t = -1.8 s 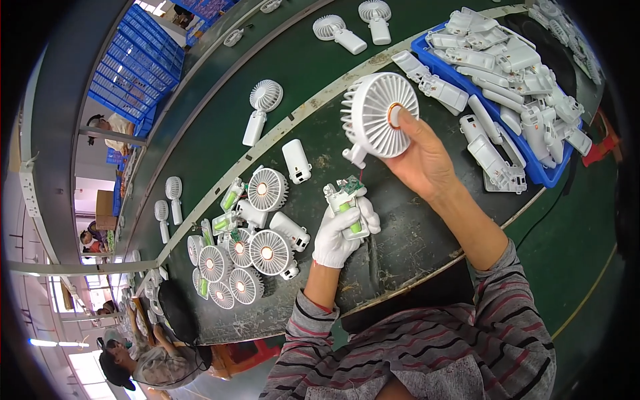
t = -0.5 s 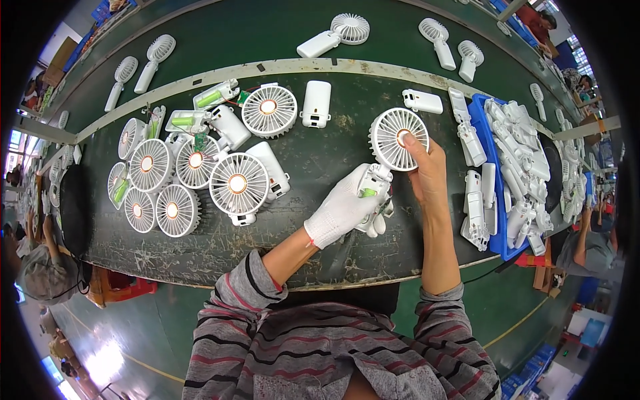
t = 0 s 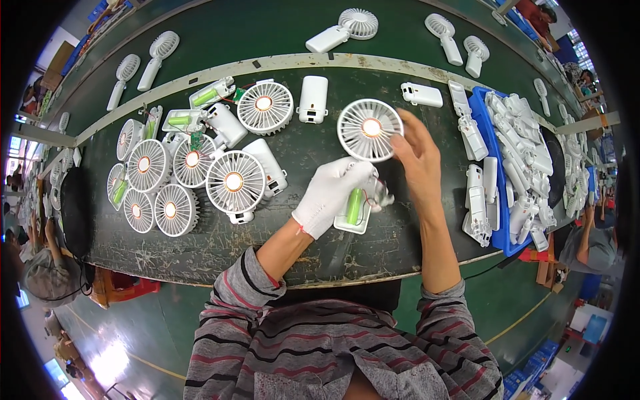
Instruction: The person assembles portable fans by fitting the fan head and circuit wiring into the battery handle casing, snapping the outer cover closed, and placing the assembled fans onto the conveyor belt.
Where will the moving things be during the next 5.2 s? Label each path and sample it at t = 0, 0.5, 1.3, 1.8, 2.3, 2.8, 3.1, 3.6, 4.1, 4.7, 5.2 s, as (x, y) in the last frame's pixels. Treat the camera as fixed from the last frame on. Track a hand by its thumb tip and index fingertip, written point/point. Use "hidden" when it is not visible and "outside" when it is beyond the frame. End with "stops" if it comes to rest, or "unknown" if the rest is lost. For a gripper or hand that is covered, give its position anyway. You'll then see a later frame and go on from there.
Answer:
white round fan head: (370, 130) (353, 120) (351, 127) (352, 126) (354, 127) (357, 128) (356, 127) (355, 127) (357, 130) (348, 124) (333, 118)
white handle casing with green battery: (355, 204) (351, 195) (357, 195) (356, 193) (359, 195) (360, 196) (364, 197) (363, 196) (367, 202) (359, 192) (360, 186)
left hand: (369, 165)/(375, 176) (351, 158)/(366, 155) (345, 154)/(362, 159) (345, 153)/(363, 160) (348, 155)/(364, 161) (355, 162)/(368, 162) (359, 167)/(372, 163) (360, 168)/(372, 163) (364, 173)/(375, 168) (353, 157)/(365, 158) (350, 154)/(358, 150)
right hand: (390, 139)/(394, 120) (368, 165)/(369, 154) (367, 167)/(366, 164) (369, 167)/(366, 163) (371, 169)/(369, 165) (372, 174)/(372, 169) (370, 167)/(373, 164) (367, 167)/(373, 165) (368, 172)/(374, 169) (365, 168)/(372, 167) (363, 171)/(370, 171)

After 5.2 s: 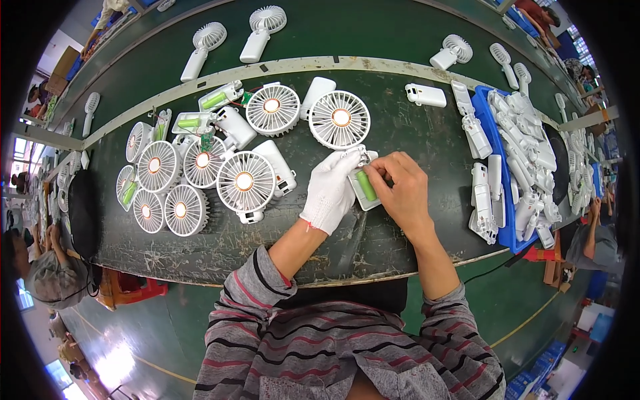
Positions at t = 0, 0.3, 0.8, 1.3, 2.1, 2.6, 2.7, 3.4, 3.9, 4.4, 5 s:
white round fan head: (339, 119) (346, 120) (358, 127) (359, 128) (333, 136) (354, 146) (353, 146) (353, 147) (348, 151) (351, 152) (347, 146)
white handle casing with green battery: (366, 185) (367, 186) (368, 194) (371, 198) (373, 192) (393, 196) (392, 195) (397, 201) (391, 209) (391, 212) (394, 199)
white handle cover: (426, 95) (426, 95) (426, 95) (426, 95) (417, 130) (399, 199) (397, 199) (393, 193) (402, 161) (402, 161) (411, 183)
left hand: (356, 153)/(363, 149) (359, 156)/(367, 152) (366, 163)/(371, 164) (368, 166)/(373, 170) (345, 165)/(357, 164) (358, 169)/(380, 166) (359, 169)/(382, 167) (371, 171)/(384, 167) (368, 186)/(375, 180) (368, 185)/(377, 184) (367, 177)/(377, 175)
right hand: (369, 170)/(376, 170) (372, 169)/(380, 169) (378, 175)/(383, 170) (378, 179)/(383, 174) (421, 137)/(418, 112) (404, 208)/(407, 176) (402, 208)/(405, 177) (399, 199)/(402, 172) (384, 187)/(383, 181) (391, 178)/(395, 168) (414, 194)/(420, 164)

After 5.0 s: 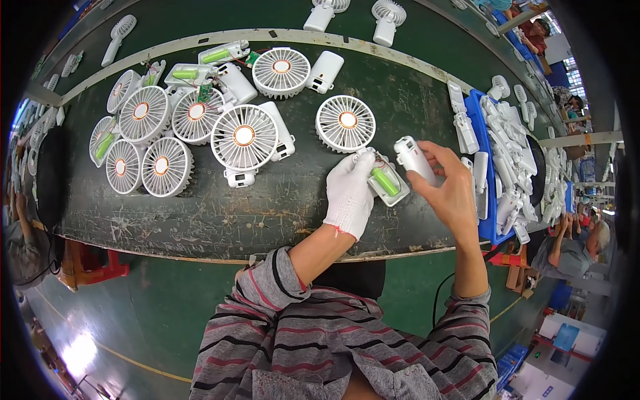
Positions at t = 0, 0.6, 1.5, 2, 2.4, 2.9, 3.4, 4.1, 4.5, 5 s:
white round fan head: (345, 123) (348, 122) (276, 110) (282, 33) outside outside stops
white handle casing with green battery: (385, 181) (384, 179) (330, 172) (332, 79) (315, 14) (342, 16) stops
white handle cover: (415, 162) (384, 170) (335, 169) (335, 74) (314, 12) (342, 16) stops
white round fan head: (280, 72) (280, 72) (280, 72) (280, 72) (280, 72) (315, 55) (451, 71) (462, 128) (424, 216) (397, 127)
white handle casing with green battery: (222, 53) (222, 53) (222, 53) (222, 53) (222, 53) (222, 53) (327, 120) (333, 153) (311, 144) (347, 192)
left hand: (368, 153)/(377, 153) (377, 151)/(383, 151) (329, 168)/(319, 132) (321, 119)/(319, 90) (324, 137)/(314, 106) (335, 134)/(328, 107) (321, 121)/(347, 95) (347, 173)/(334, 145) (334, 152)/(334, 149) (357, 204)/(368, 174)
right hand: (414, 174)/(423, 147) (384, 185)/(391, 155) (325, 203)/(330, 195) (351, 60)/(336, 79) (285, 37)/(301, 20) (320, 57)/outside (456, 54)/(438, 5) (457, 150)/(464, 97) (412, 256)/(451, 164) (399, 115)/(389, 86)

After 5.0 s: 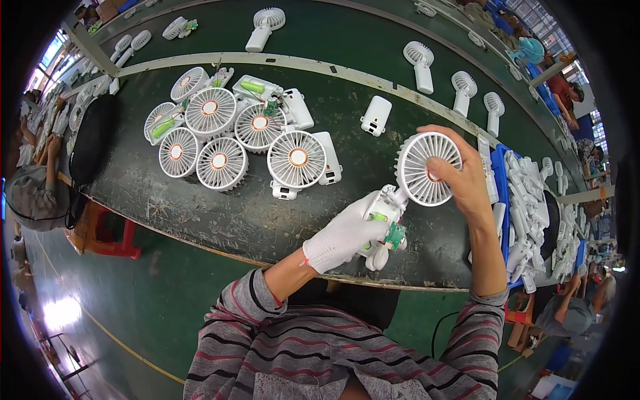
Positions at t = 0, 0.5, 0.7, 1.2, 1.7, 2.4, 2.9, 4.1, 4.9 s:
white round fan head: (429, 168) (408, 173) (389, 162) (386, 159) (373, 163) (390, 175) (391, 174) (392, 179) (394, 179)
white handle casing with green battery: (380, 218) (375, 242) (369, 233) (379, 232) (369, 226) (381, 236) stops
left hand: (387, 229)/(400, 207) (391, 200)/(400, 217) (380, 187)/(393, 204) (382, 189)/(390, 202) (370, 186)/(385, 197) (382, 194)/(398, 212) (388, 198)/(401, 212) (382, 203)/(393, 209) (388, 208)/(397, 212)
right hand: (432, 159)/(427, 133) (401, 170)/(393, 145) (419, 159)/(421, 139) (400, 208)/(406, 206) (413, 193)/(407, 181) (411, 208)/(402, 187) (410, 205)/(413, 194) (403, 219)/(401, 214) (405, 227)/(400, 219)

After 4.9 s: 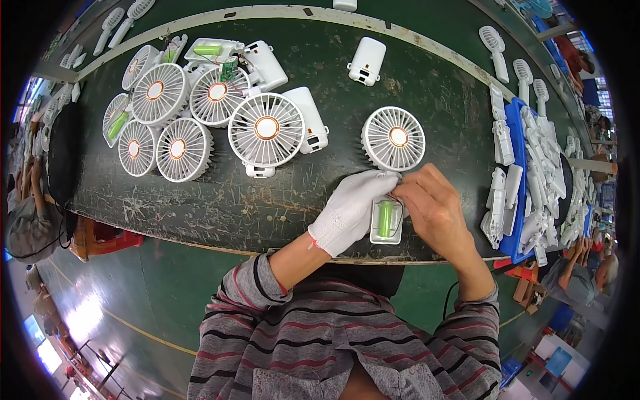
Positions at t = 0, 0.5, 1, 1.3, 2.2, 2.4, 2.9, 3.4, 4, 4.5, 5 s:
white round fan head: (393, 139) (390, 140) (385, 136) (383, 135) (385, 133) (360, 127) (365, 125) (363, 124) (371, 122) (374, 122) (375, 139)
white handle casing with green battery: (386, 218) (388, 220) (387, 215) (385, 213) (397, 212) (381, 208) (389, 201) (392, 199) (404, 189) (402, 188) (407, 216)
white handle cover: (497, 189) (497, 189) (497, 189) (497, 189) (497, 189) (497, 189) (499, 187) (433, 184) (422, 177) (405, 179) (410, 213)
left hand: (388, 176)/(399, 179) (389, 192)/(399, 188) (389, 174)/(399, 180) (388, 170)/(396, 175) (390, 169)/(395, 168) (373, 162)/(382, 159) (378, 157)/(390, 162) (387, 166)/(393, 160) (387, 144)/(404, 145) (405, 165)/(408, 154) (409, 204)/(411, 170)
right hand: (409, 198)/(402, 190) (396, 191)/(403, 193) (391, 184)/(399, 187) (389, 182)/(397, 185) (405, 185)/(410, 179) (396, 178)/(399, 168) (491, 190)/(507, 171) (434, 201)/(441, 174) (418, 190)/(432, 162) (404, 199)/(417, 168) (394, 238)/(394, 233)

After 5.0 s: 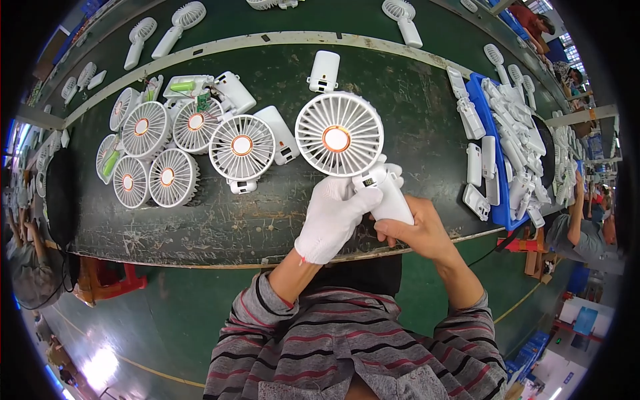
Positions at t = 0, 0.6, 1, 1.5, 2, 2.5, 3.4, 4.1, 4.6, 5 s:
white round fan head: (339, 135) (348, 65) outside outside outside outside stops
white handle casing with green battery: (385, 200) (401, 110) (383, 11) hidden hidden hidden hidden (444, 31) stops
white handle cover: (387, 196) (403, 106) (382, 10) hidden hidden hidden hidden (444, 31) stops
white round fan head: (262, 3) (262, 3) (262, 3) outside outside hidden hidden (399, 163) (369, 141) (368, 145)
white handle casing with green battery: hidden outside outside (326, 5) (363, 24) (383, 195) (346, 200) (343, 178) (361, 211) (361, 225)
left hand: (382, 186)/(381, 158) (348, 170)/(347, 149) (333, 169)/(339, 156) (347, 173)/(357, 160) (338, 162)/(328, 136) (390, 209)/(365, 140) (364, 195)/(375, 163) (354, 188)/(364, 163) (370, 203)/(383, 172) (349, 163)/(379, 176)
right hand: (378, 225)/(378, 221) (401, 127)/(403, 116) (386, 20)/(393, 6) (315, 3)/outside outside (456, 53)/(432, 22) (469, 58)/(444, 33) (408, 165)/(406, 93) (389, 114)/(377, 107) (372, 132)/(366, 125)

